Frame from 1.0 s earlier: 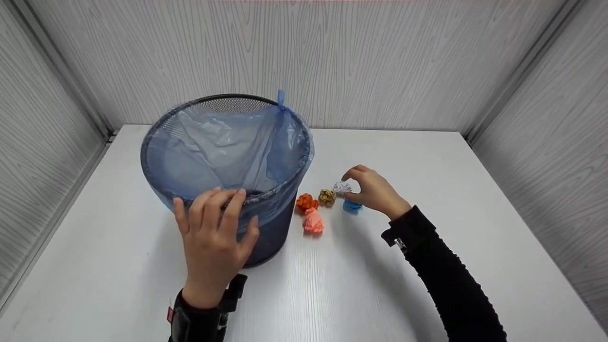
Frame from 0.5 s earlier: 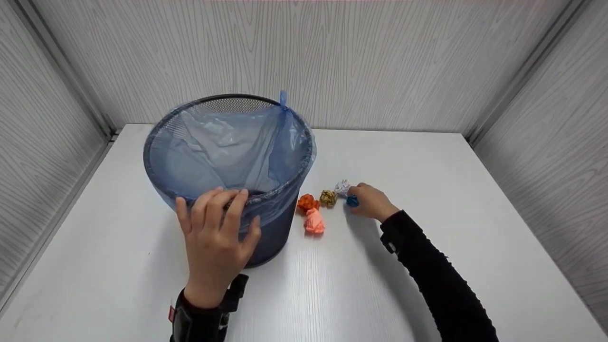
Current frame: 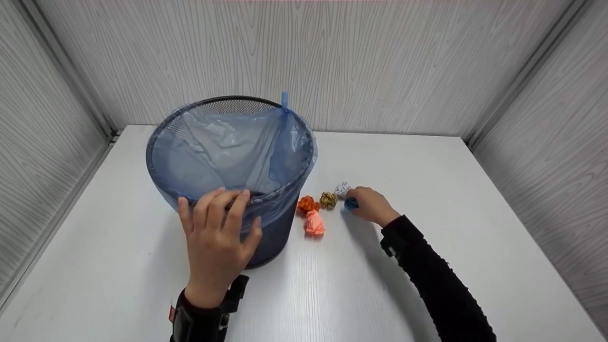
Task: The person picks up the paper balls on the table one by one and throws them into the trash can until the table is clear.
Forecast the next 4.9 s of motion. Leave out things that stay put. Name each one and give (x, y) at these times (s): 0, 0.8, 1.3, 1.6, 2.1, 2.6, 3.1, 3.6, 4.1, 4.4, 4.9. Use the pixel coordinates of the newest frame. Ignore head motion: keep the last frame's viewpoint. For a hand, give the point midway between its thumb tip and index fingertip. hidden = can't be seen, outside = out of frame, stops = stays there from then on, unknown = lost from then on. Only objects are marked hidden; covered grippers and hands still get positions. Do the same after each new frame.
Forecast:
blue paper ball: (351, 203) (348, 178) (288, 155) (259, 175) hidden hidden hidden hidden hidden hidden hidden
white paper ball: (342, 190) (342, 190) (342, 190) (342, 190) (342, 190) (342, 190) (341, 192) (350, 179) (327, 135) (284, 145) hidden
right hand: (344, 201) (342, 177) (284, 156) (263, 162) (322, 165) (339, 179) (339, 188) (347, 174) (327, 135) (291, 141) (324, 153)

